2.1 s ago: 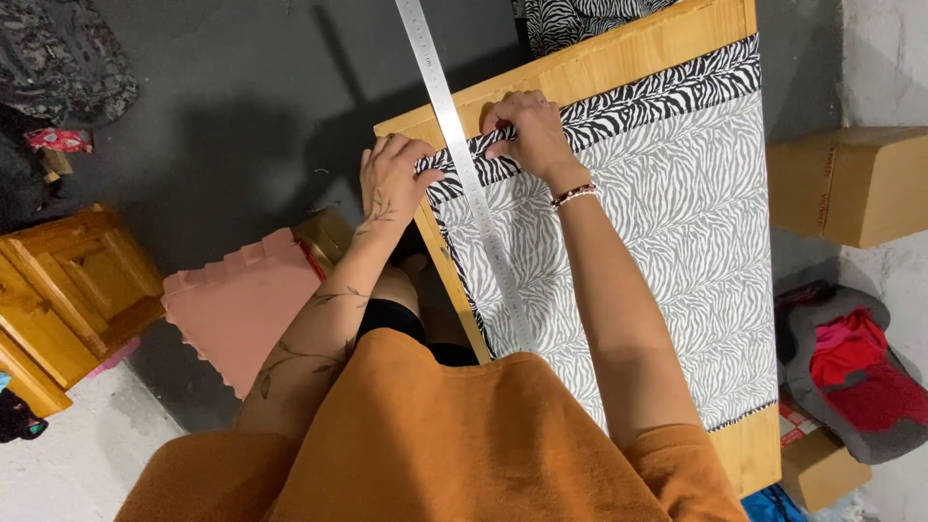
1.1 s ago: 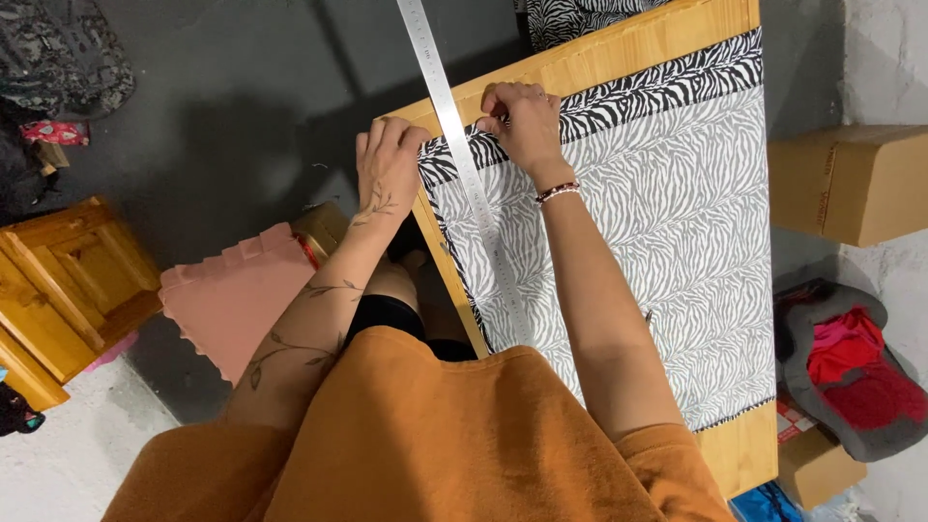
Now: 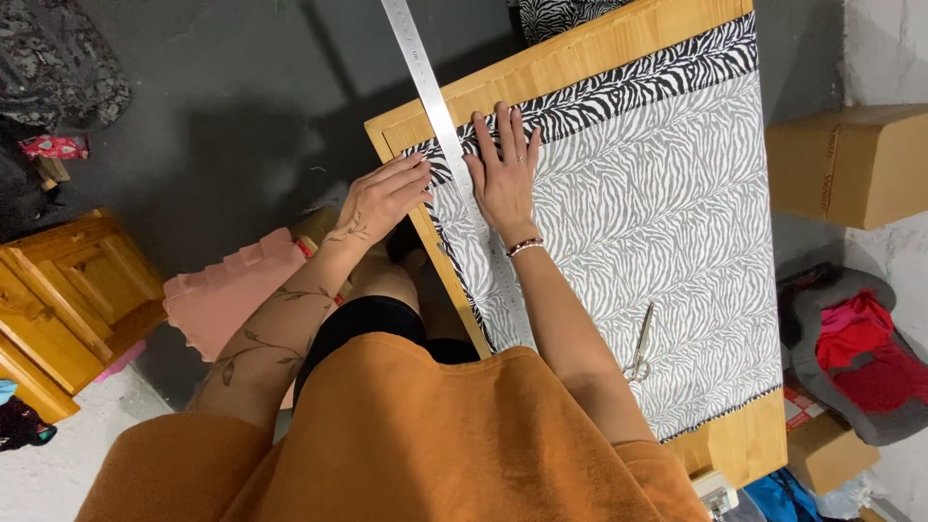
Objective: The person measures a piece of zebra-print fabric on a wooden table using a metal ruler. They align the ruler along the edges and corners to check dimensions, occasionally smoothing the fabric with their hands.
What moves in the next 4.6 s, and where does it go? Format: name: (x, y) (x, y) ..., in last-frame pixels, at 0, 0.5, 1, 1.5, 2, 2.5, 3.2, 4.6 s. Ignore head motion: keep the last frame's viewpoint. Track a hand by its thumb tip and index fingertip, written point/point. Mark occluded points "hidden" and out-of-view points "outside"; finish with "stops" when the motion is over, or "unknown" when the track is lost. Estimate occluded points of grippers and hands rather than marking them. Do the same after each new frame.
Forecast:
long metal ruler: (474, 215) (474, 215) (474, 215) (490, 224) (497, 238) (493, 237) (518, 296) (524, 317)
zebra-print fabric piece: (616, 239) (619, 238) (622, 234) (619, 258) (610, 261) stops
left hand: (431, 195)/(429, 176) (431, 197)/(432, 187) (425, 154)/(437, 144) (420, 206)/(438, 189) (445, 177)/(444, 174) (457, 210)/(476, 174) (457, 212)/(479, 175) (465, 226)/(486, 181)
right hand: (465, 151)/(474, 111) (471, 148)/(474, 113) (500, 172)/(514, 136) (464, 247)/(468, 226) (494, 260)/(501, 245) (529, 384)/(555, 387) (572, 446)/(586, 462) (569, 443)/(582, 463)

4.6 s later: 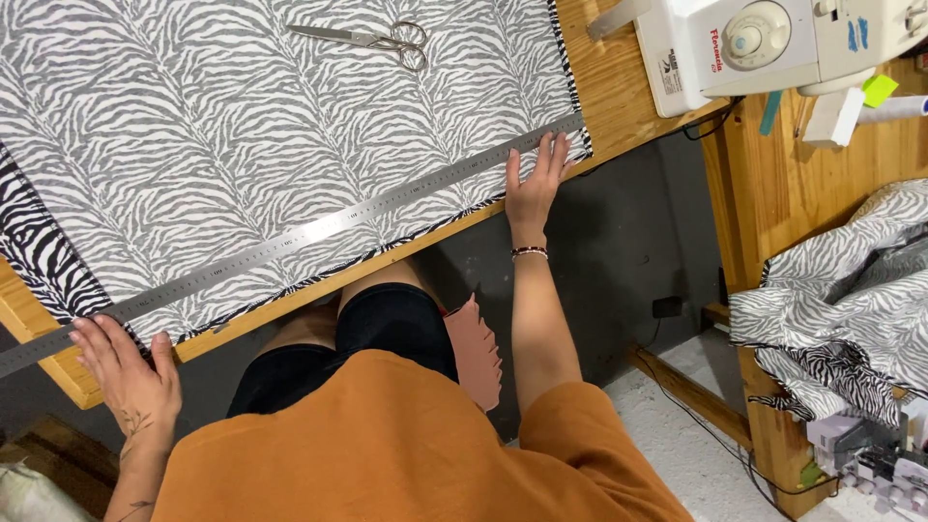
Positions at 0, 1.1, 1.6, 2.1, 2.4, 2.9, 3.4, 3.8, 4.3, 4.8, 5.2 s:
long metal ruler: (312, 232) (294, 223) (317, 208) (339, 194) (245, 245) stops
zebra-print fabric piece: (276, 116) (276, 116) (276, 116) (276, 116) (276, 116) (133, 136) (149, 121) (157, 119) (182, 96) (177, 106) (186, 90)
left hand: (157, 337)/(97, 316) (158, 325)/(88, 331) (144, 344)/(88, 343) (155, 330)/(88, 334) (154, 333)/(81, 339) (140, 316)/(77, 350) (139, 313)/(78, 346) (137, 315)/(74, 346) (137, 317)/(71, 349) (95, 382)/(55, 381) (122, 355)/(106, 359)

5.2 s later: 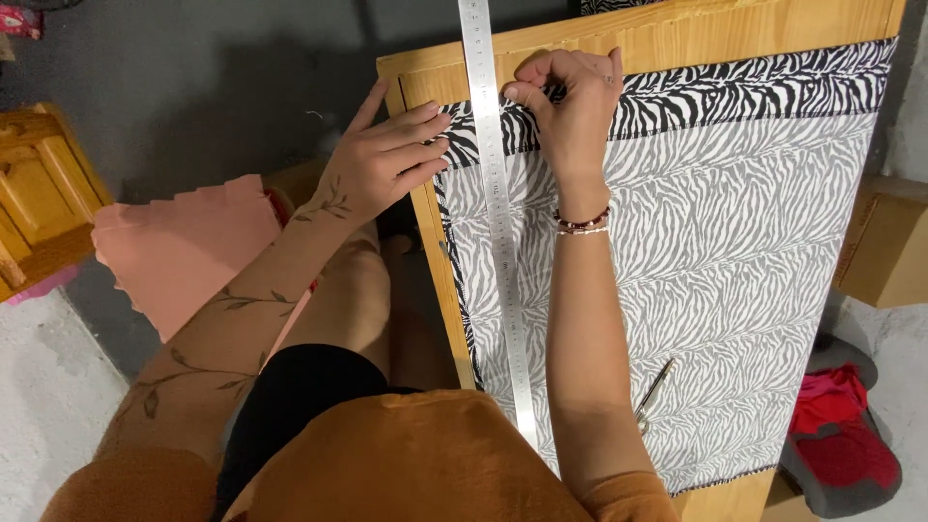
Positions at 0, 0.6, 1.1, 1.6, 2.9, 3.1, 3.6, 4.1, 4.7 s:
zebra-print fabric piece: (650, 264) (647, 265) (645, 268) (634, 311) stops
small clear plastic pin box: hidden hidden hidden (589, 311) (659, 507) (643, 428) (605, 336) (633, 369) (653, 336)
left hand: (445, 162)/(448, 147) (446, 160)/(445, 130) (450, 157)/(447, 131) (444, 167)/(449, 139) (597, 481)/(656, 482) (610, 401)/(655, 416) (583, 327)/(621, 343) (599, 352)/(639, 344) (629, 339)/(676, 320)
right hand: (500, 83)/(520, 82) (499, 80)/(522, 78) (523, 117)/(527, 101) (586, 288)/(586, 280) (642, 498)/(667, 509) (636, 432)/(659, 424) (606, 338)/(613, 324) (655, 382)/(669, 384) (623, 374)/(633, 368)

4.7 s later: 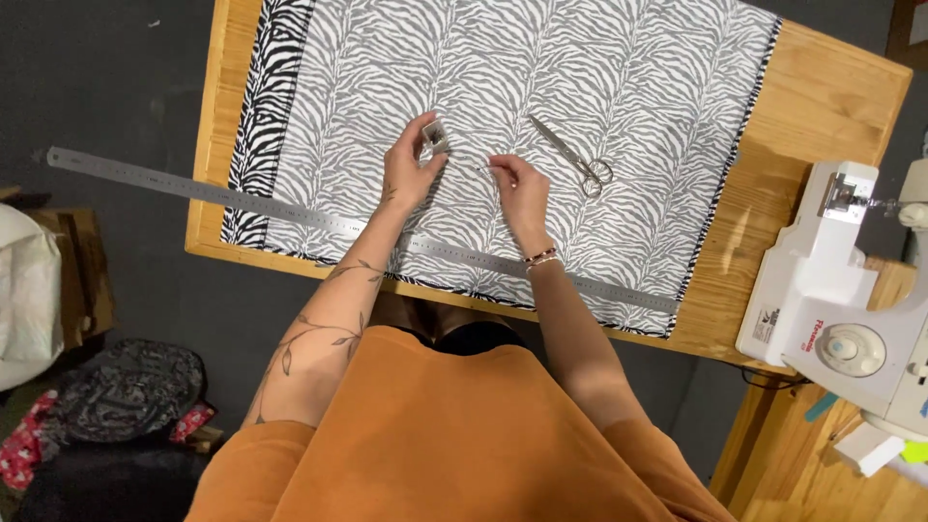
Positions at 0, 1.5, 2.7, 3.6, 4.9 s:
zebra-print fabric piece: (493, 130) (426, 120) (448, 114) (454, 111) (457, 113)
sewing pin: (486, 168) (244, 228) (241, 218) (250, 222) (248, 222)
left hand: (444, 155)/(433, 111) (222, 247)/(218, 246) (245, 236)/(236, 254) (265, 238)/(267, 238) (250, 232)/(246, 236)
right hand: (493, 168)/(489, 158) (245, 221)/(243, 225) (255, 211)/(249, 219) (252, 216)/(253, 220) (254, 215)/(243, 207)

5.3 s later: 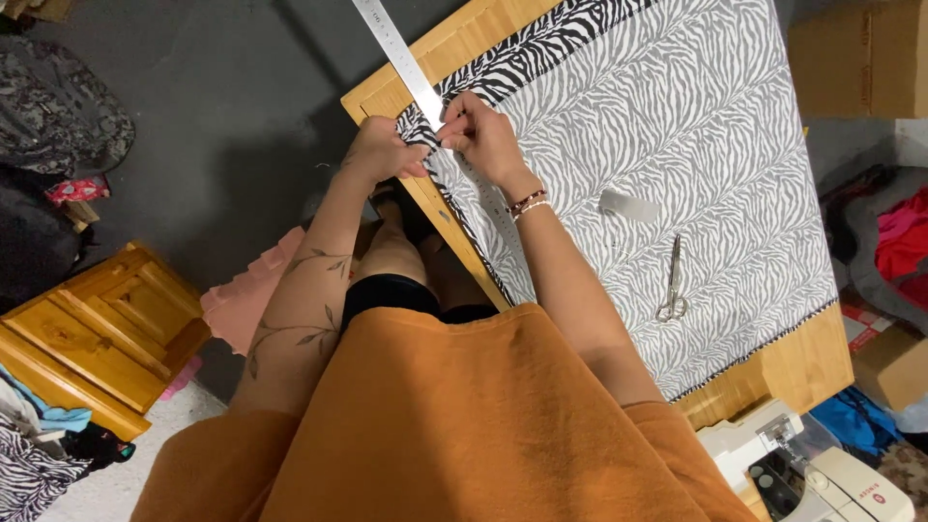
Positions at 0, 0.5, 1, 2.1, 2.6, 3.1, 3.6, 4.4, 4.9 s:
long metal ruler: (478, 180) (478, 178) (507, 222) (520, 261) (510, 250) (632, 241) (666, 126) (691, 167) (708, 201)
left hand: (428, 152)/(424, 155) (398, 155)/(398, 149) (466, 199)/(442, 152) (494, 238)/(508, 222) (495, 233)/(502, 222) (617, 186)/(613, 178) (680, 107)/(666, 103) (643, 122)/(666, 115) (637, 120)/(666, 112)
right hand: (441, 137)/(447, 124) (471, 169)/(466, 169) (549, 273)/(546, 270) (579, 351)/(590, 350) (565, 347)/(580, 349) (711, 363)/(707, 357) (728, 262)/(727, 262) (747, 330)/(769, 343) (752, 339)/(762, 355)

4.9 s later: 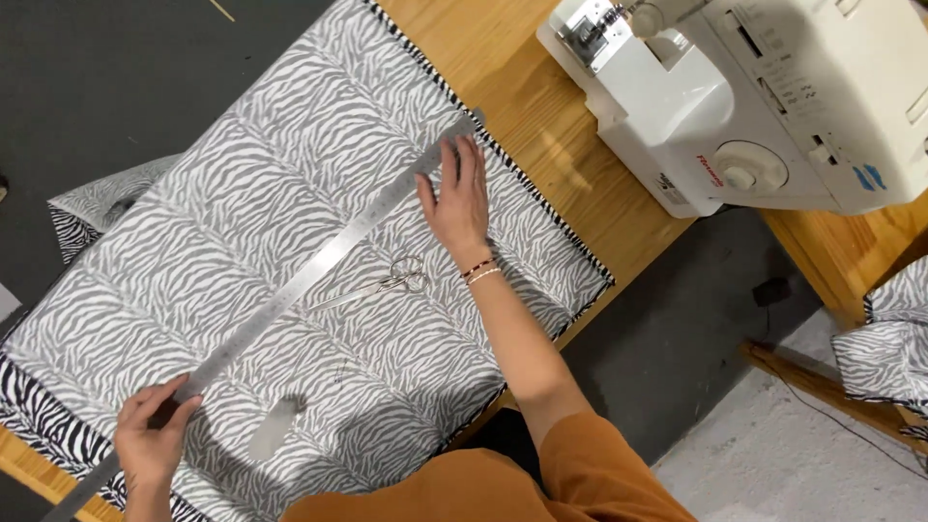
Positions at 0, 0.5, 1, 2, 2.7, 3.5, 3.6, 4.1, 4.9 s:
long metal ruler: (239, 341) (247, 334) (254, 334) (248, 328) (107, 470) stops
zebra-print fabric piece: (304, 290) (304, 290) (304, 290) (304, 290) (304, 290) (298, 326) (296, 328) (300, 324) (305, 321)
left hand: (199, 403)/(179, 379) (200, 396)/(183, 382) (204, 396)/(183, 383) (170, 503)/(136, 506) outside (196, 506)/outside (190, 512)/outside (186, 515)/outside (155, 482)/(92, 501)
right hand: (418, 175)/(444, 142) (420, 172)/(452, 131) (424, 174)/(457, 133) (399, 181)/(427, 144) (83, 429)/(58, 430) (31, 491)/(37, 481) (26, 497)/(38, 482) (28, 492)/(30, 472) (62, 492)/(41, 497)

